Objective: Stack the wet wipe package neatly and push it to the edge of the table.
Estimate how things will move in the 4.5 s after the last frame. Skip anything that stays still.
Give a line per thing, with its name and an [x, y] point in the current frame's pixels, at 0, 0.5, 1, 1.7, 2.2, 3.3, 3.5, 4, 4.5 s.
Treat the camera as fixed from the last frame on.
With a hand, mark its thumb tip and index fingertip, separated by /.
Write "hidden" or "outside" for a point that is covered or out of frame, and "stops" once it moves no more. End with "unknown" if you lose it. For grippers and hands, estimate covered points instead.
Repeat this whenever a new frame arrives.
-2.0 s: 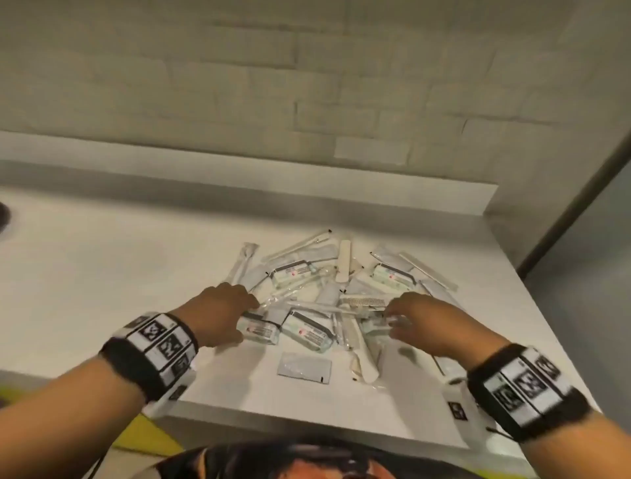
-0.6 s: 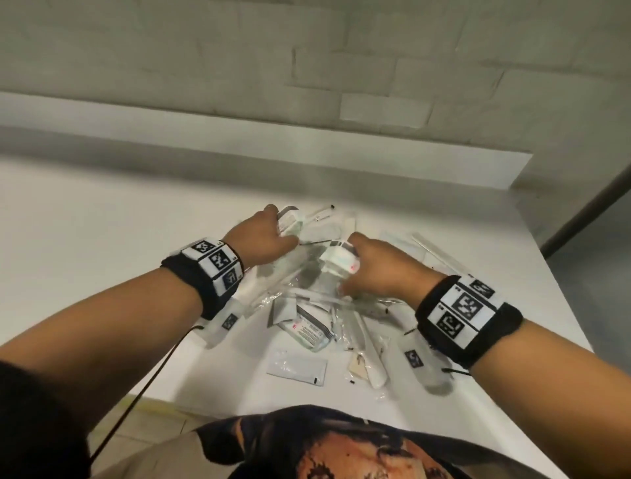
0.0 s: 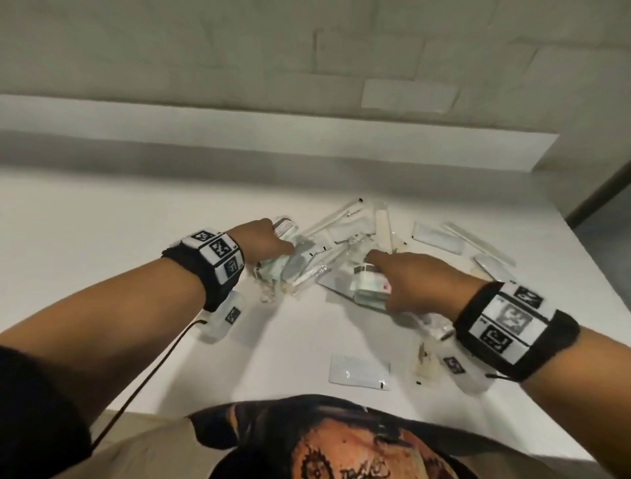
teal wet wipe pack: [271, 269] [244, 272] [212, 253] [215, 271] [230, 303] stops
teal wet wipe pack: [284, 229] [279, 243] [246, 273] [276, 286] [258, 249] [253, 282] stops
teal wet wipe pack: [371, 281] [321, 279] hidden hidden hidden [256, 250] [247, 259] [259, 261] [259, 264]
teal wet wipe pack: [370, 297] [318, 294] hidden hidden hidden hidden hidden [302, 238] [267, 240]
left hand: [296, 248]/[274, 244] [277, 265]/[265, 247] [224, 239]/[222, 251] [223, 259]/[239, 257] [237, 282]/[242, 239] [234, 277]/[230, 258] [232, 279]/[230, 244] [241, 263]/[251, 248] [239, 266]/[244, 218]
right hand: [387, 301]/[365, 267] [335, 306]/[319, 260] [292, 285]/[294, 228] [275, 261]/[291, 272] [266, 260]/[263, 239] [245, 246]/[254, 238] [243, 248]/[243, 246] [297, 250]/[295, 222] [273, 252]/[274, 233]

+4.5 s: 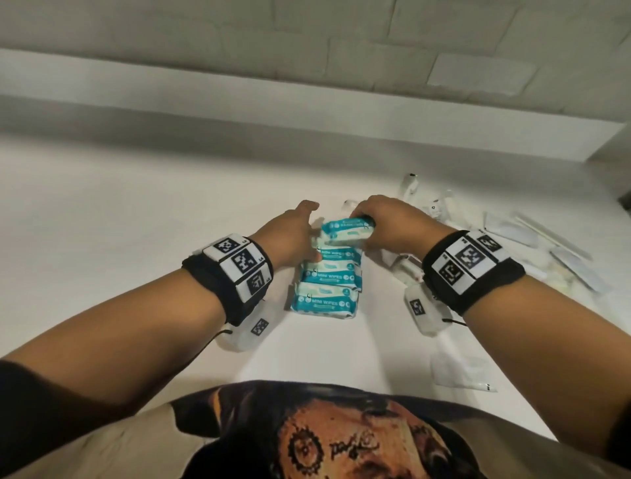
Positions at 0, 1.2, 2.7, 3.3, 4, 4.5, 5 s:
teal wet wipe pack: [325, 301] [325, 301] [328, 301] [322, 251] [315, 179] stops
teal wet wipe pack: [330, 277] [330, 277] [340, 276] [330, 236] [322, 171] [314, 168] [314, 169]
teal wet wipe pack: [336, 256] [335, 253] [351, 254] [336, 214] [330, 153] [315, 149] [314, 151]
teal wet wipe pack: [346, 230] [341, 234] [346, 233] [321, 197] [316, 140] stops
teal wet wipe pack: [406, 269] [416, 271] [333, 214] [321, 179] [316, 124] [320, 121] [315, 123]
left hand: [318, 258]/[317, 205] [332, 232]/[333, 224] [337, 313]/[354, 236] [320, 262]/[341, 198] [313, 190]/[329, 143] [297, 84]/[317, 112] [296, 79]/[322, 110]
right hand: [355, 243]/[351, 222] [400, 290]/[417, 256] [352, 217]/[341, 211] [342, 179]/[327, 181] [331, 135]/[326, 138] [346, 100]/[334, 117] [345, 95]/[338, 121]

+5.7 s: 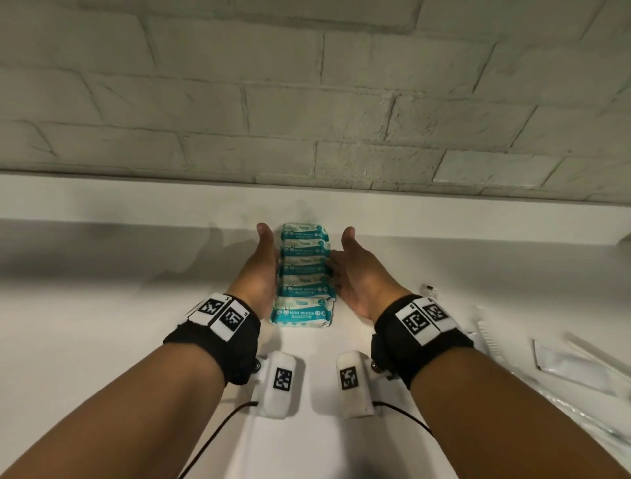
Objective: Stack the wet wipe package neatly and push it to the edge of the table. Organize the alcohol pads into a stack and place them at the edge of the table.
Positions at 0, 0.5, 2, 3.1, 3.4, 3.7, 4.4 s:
bunch of white sachets: hidden hidden hidden hidden [469, 332] outside [614, 428]
small bunch of white sachets: hidden hidden hidden [578, 358] [607, 349] outside outside
toothbrush in clear wrapper: hidden hidden [432, 368] [515, 434] stops
left hand: [263, 222]/[305, 248] [258, 241]/[312, 258] [402, 336]/[398, 321] [463, 378]/[429, 340] [462, 353]/[441, 332] outside/[619, 432] [613, 451]/[595, 427]
right hand: [349, 229]/[312, 254] [346, 250]/[320, 268] [541, 367]/[520, 334] [590, 397]/[588, 354] outside/[620, 358] outside outside

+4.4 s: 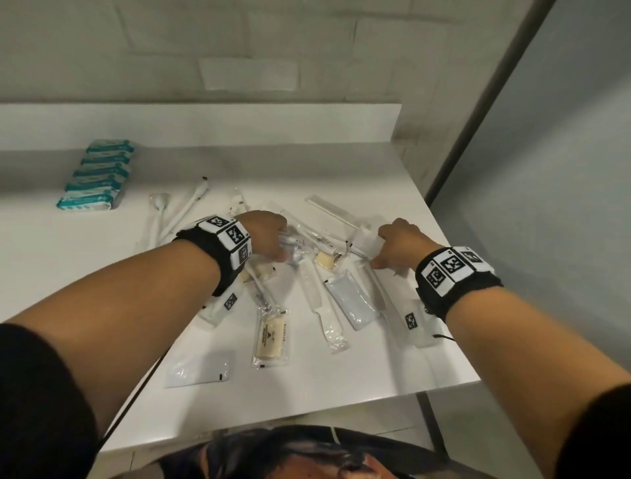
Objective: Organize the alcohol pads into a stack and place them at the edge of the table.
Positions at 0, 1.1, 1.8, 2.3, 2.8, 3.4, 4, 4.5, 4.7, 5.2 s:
bunch of white sachets: [290, 240] [232, 223] [166, 213] [167, 207] [198, 182] [177, 211] [207, 173] [210, 160] [205, 170] [223, 179]
small bunch of white sachets: [366, 242] [316, 184] [232, 191] [219, 216] [249, 197] [252, 220] [294, 162] [257, 148] [259, 153] [253, 157]
left hand: [287, 254]/[278, 242] [248, 232]/[253, 234] [184, 222]/[203, 204] [195, 224]/[205, 207] [223, 195]/[231, 189] [195, 208]/[202, 215] [223, 197]/[225, 182] [235, 172]/[245, 162] [220, 179]/[228, 169] [235, 179]/[248, 185]
right hand: [371, 263]/[382, 243] [301, 199]/[310, 174] [222, 200]/[210, 179] [222, 240]/[207, 190] [251, 220]/[251, 198] [259, 238]/[262, 223] [284, 171]/[279, 161] [244, 159]/[268, 124] [245, 167]/[242, 145] [239, 173]/[235, 154]

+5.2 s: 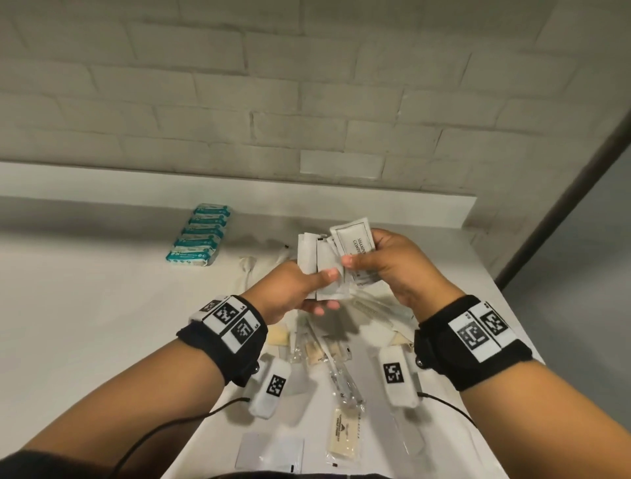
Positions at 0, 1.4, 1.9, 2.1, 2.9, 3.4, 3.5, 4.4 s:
bunch of white sachets: [323, 263] [350, 278] [372, 276] [381, 283] [367, 265] [381, 282] [382, 283] [335, 253]
small bunch of white sachets: [356, 249] [365, 282] hidden hidden hidden hidden hidden hidden
left hand: [336, 266]/[343, 269] [321, 275]/[314, 262] [310, 253]/[300, 252] [316, 283]/[296, 290] [330, 243]/[316, 252] [327, 323]/[314, 291] [323, 316]/[314, 292] [324, 230]/[330, 235]
right hand: [343, 262]/[339, 243] [351, 294]/[347, 275] [365, 293]/[367, 255] [372, 296]/[376, 276] [355, 266]/[366, 254] [370, 283]/[372, 273] [371, 284]/[374, 274] [329, 260]/[329, 232]

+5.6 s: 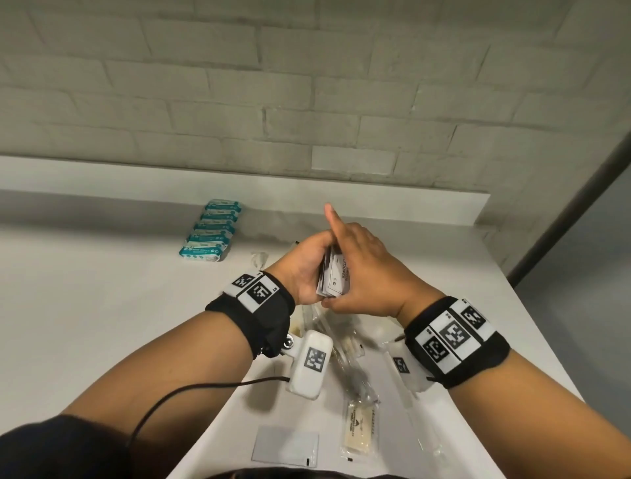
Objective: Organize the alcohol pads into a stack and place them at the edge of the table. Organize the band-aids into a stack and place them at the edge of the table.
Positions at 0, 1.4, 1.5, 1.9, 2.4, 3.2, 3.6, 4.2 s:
bunch of white sachets: [333, 272] [285, 220] [283, 217] [281, 211] stops
left hand: [354, 226]/[374, 245] [272, 218]/[262, 209] [270, 222]/[265, 207] [263, 203]/[265, 198] [260, 193]/[260, 201] [273, 274]/[267, 274] [269, 317]/[273, 316] [271, 340]/[269, 321]
right hand: [321, 304]/[330, 201] [279, 216]/[293, 210] [286, 232]/[294, 210] [291, 216]/[282, 205] [307, 203]/[304, 204] [298, 274]/[287, 266] [335, 292]/[359, 304] [334, 351]/[312, 340]

